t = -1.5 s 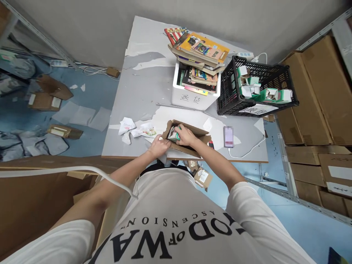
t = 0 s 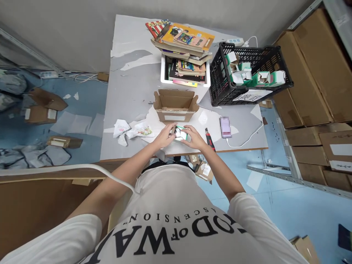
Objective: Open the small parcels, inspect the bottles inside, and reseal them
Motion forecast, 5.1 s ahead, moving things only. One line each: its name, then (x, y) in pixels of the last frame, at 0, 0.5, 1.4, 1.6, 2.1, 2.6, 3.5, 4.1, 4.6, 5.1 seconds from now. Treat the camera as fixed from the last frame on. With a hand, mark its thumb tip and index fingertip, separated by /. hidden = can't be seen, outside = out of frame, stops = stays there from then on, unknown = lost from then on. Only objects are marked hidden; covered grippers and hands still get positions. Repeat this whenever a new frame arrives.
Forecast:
green and white product box: (181, 133) (182, 134) (180, 135) (178, 135) (176, 135) (175, 135) (171, 127) stops
pale blue bottle: hidden hidden (180, 134) (180, 134) (176, 134) (180, 134) (184, 126) (191, 129) (198, 132) (197, 132)
left hand: (174, 134)/(177, 124) (181, 137)/(180, 133) (179, 144)/(180, 146) (179, 143)/(173, 129) (177, 143)/(177, 129) (178, 144)/(177, 128) (173, 142)/(166, 120) (183, 159)/(178, 141) (183, 151)/(191, 145) (195, 152)/(188, 143)
right hand: (182, 141)/(182, 132) (187, 137)/(185, 131) (181, 138)/(183, 135) (177, 138)/(183, 133) (179, 138)/(181, 132) (192, 137)/(192, 129) (199, 125)/(204, 114) (213, 104)/(201, 99) (223, 107)/(206, 102) (213, 109)/(204, 104)

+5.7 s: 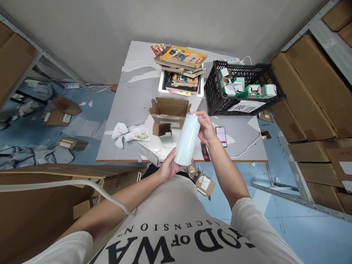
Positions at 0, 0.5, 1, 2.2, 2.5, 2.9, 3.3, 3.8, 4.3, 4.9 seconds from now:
pale blue bottle: (188, 139) (183, 136) (170, 131) (164, 121) (161, 122) (163, 126) (160, 130) hidden hidden hidden
left hand: (175, 151)/(184, 148) (174, 154)/(176, 147) (156, 141)/(172, 145) (156, 145)/(149, 131) (162, 144)/(156, 122) (165, 142)/(162, 123) (164, 141)/(163, 125) (163, 141)/(158, 126) (163, 141)/(160, 126) (163, 140)/(163, 126)
right hand: (198, 117)/(196, 116) (211, 113)/(196, 114) (182, 111)/(184, 110) (173, 120)/(178, 109) (168, 121)/(172, 112) (167, 127)/(169, 117) (155, 138)/(161, 130) (156, 146)/(158, 129) (164, 131)/(172, 121) (161, 136)/(168, 122)

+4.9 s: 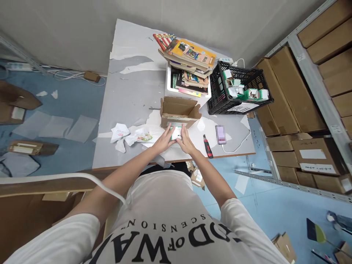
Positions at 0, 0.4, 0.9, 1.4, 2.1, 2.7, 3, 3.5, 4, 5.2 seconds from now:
opened brown cardboard mailer box: (180, 111) (180, 111) (180, 111) (180, 111) (180, 111) (178, 114) (181, 123) (179, 136) (179, 135) (180, 138)
green and white product box: (176, 133) (173, 134) (216, 119) (267, 75) (235, 84) stops
left hand: (176, 142)/(175, 128) (172, 142)/(168, 124) (165, 142)/(161, 131) (164, 146)/(162, 140) (162, 154)/(158, 150) (166, 129)/(162, 119) (167, 136)/(162, 126) (164, 145)/(162, 138) (166, 149)/(164, 143) (172, 138)/(170, 135)
right hand: (176, 139)/(182, 124) (171, 144)/(169, 129) (222, 122)/(229, 105) (274, 73)/(291, 68) (235, 85)/(237, 85) unknown

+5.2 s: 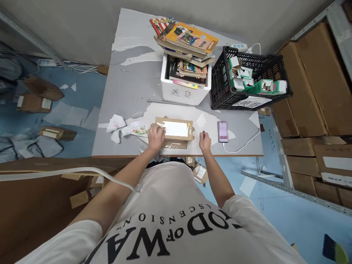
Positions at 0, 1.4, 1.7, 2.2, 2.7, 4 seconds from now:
red and black utility knife: hidden (177, 127) (195, 130) (223, 133) (204, 144) (204, 147)
left hand: (164, 132)/(164, 128) (166, 142)/(171, 135) (166, 142)/(171, 135) (167, 144)/(172, 134) (154, 144)/(156, 134) (126, 128)/(122, 130)

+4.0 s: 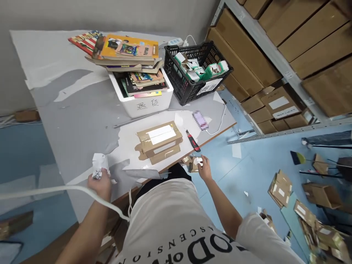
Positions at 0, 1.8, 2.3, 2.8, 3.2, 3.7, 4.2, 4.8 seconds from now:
opened brown cardboard mailer box: (159, 142) (228, 165) hidden hidden hidden hidden hidden hidden
bunch of crumpled white paper: (100, 166) hidden (207, 156) hidden hidden hidden hidden hidden
right hand: (198, 163)/(200, 155) (240, 169)/(238, 168) (228, 162)/(227, 161) (201, 166)/(198, 163) (193, 156)/(189, 153) (177, 176)/(174, 171) outside outside/(81, 262)

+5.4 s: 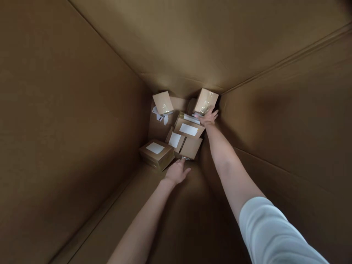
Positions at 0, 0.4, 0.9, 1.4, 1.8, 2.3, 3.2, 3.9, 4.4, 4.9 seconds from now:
taped brown parcel with white label: (206, 102) (208, 101) (192, 123) (193, 129) (193, 129) (204, 197) hidden hidden outside outside
left hand: (189, 169)/(187, 159) (188, 166)/(185, 159) (179, 136)/(169, 125) (182, 134)/(176, 125) (184, 133)/(180, 124) outside/(158, 194) unknown
right hand: (195, 115)/(214, 107) (199, 108)/(216, 103) (214, 120)/(206, 124) (201, 137)/(209, 132) (199, 139)/(206, 134) (223, 238)/(226, 204) unknown

